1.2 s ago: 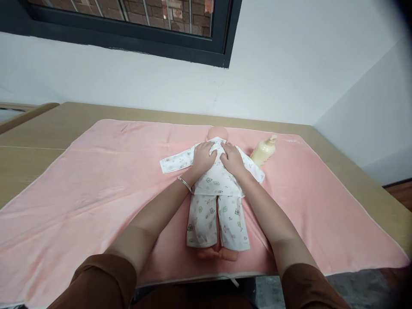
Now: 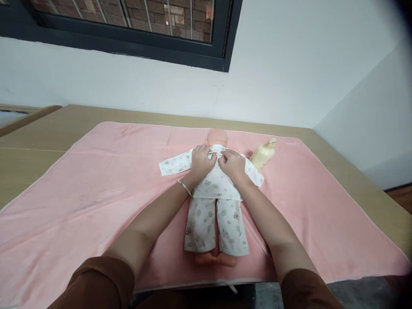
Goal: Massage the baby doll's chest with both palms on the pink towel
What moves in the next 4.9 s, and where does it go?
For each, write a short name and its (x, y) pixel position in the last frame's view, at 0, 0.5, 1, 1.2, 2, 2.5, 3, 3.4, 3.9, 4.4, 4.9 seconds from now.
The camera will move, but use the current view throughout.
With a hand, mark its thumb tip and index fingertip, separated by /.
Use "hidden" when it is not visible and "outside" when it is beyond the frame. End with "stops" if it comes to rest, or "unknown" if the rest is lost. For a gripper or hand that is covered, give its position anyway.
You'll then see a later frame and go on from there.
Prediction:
left hand: (213, 153)/(212, 156) (212, 153)/(213, 150) (212, 153)/(213, 148) (212, 153)/(213, 148) (212, 153)/(212, 147) (213, 153)/(213, 148) (212, 153)/(213, 155) (213, 154)/(215, 149) (212, 154)/(212, 156) (213, 153)/(213, 150) (214, 154)/(216, 153)
right hand: (224, 157)/(220, 153) (223, 156)/(221, 147) (223, 155)/(221, 146) (223, 155)/(221, 146) (224, 156)/(225, 146) (223, 156)/(221, 148) (223, 156)/(221, 152) (223, 156)/(221, 148) (224, 156)/(224, 153) (223, 156)/(220, 148) (223, 156)/(220, 153)

